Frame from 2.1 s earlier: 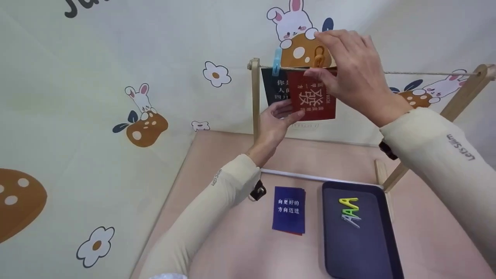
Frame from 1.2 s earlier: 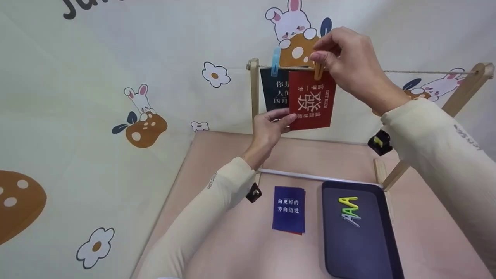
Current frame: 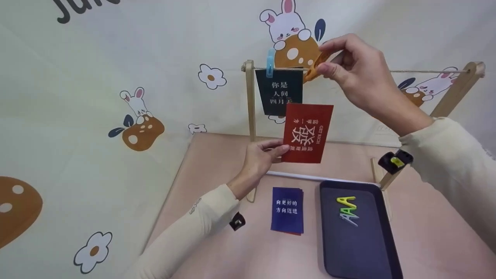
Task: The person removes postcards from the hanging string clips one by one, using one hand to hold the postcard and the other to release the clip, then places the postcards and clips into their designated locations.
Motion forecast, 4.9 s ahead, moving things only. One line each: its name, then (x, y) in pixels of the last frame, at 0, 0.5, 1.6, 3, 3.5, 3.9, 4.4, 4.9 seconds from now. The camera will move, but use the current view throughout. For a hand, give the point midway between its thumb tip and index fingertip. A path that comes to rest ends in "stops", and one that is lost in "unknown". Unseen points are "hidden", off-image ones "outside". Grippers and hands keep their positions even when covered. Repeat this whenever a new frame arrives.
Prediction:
red postcard: (307, 133) (294, 156) (292, 196) (287, 210) stops
orange clothespin: (316, 68) (325, 97) (330, 182) (349, 230) stops
left hand: (285, 146) (275, 168) (276, 206) (272, 217) (271, 216) (272, 214) (275, 208) (275, 196)
right hand: (317, 60) (329, 96) (332, 183) (353, 233) (353, 232) (353, 229) (347, 219) (341, 203)

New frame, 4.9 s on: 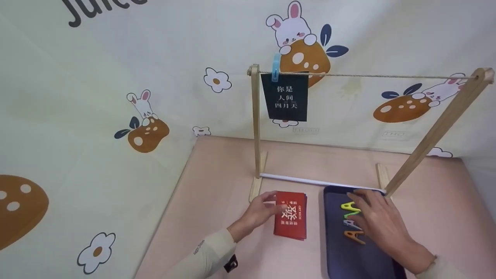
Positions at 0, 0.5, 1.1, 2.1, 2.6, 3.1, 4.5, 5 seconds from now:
dark green postcard: (285, 97) (285, 97) (285, 97) (286, 99) (283, 106) (284, 108) (289, 130) (286, 147)
light blue clothespin: (276, 68) (276, 68) (276, 68) (276, 68) (276, 70) (276, 73) (288, 86) (315, 109)
left hand: (279, 200) (273, 174) (274, 141) (281, 123) (280, 132) (281, 136) (282, 157) (280, 174)
right hand: (345, 208) (337, 175) (322, 129) (282, 60) (270, 63) (272, 67) (286, 82) (313, 106)

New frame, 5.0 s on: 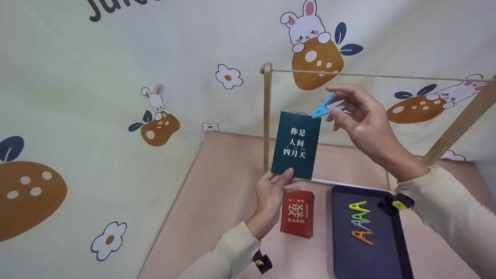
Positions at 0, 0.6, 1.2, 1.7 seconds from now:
dark green postcard: (296, 145) (299, 174) (297, 199) (295, 213)
light blue clothespin: (326, 107) (342, 154) (351, 198) (357, 236)
left hand: (290, 170) (293, 197) (290, 220) (288, 231)
right hand: (326, 103) (348, 155) (356, 199) (362, 240)

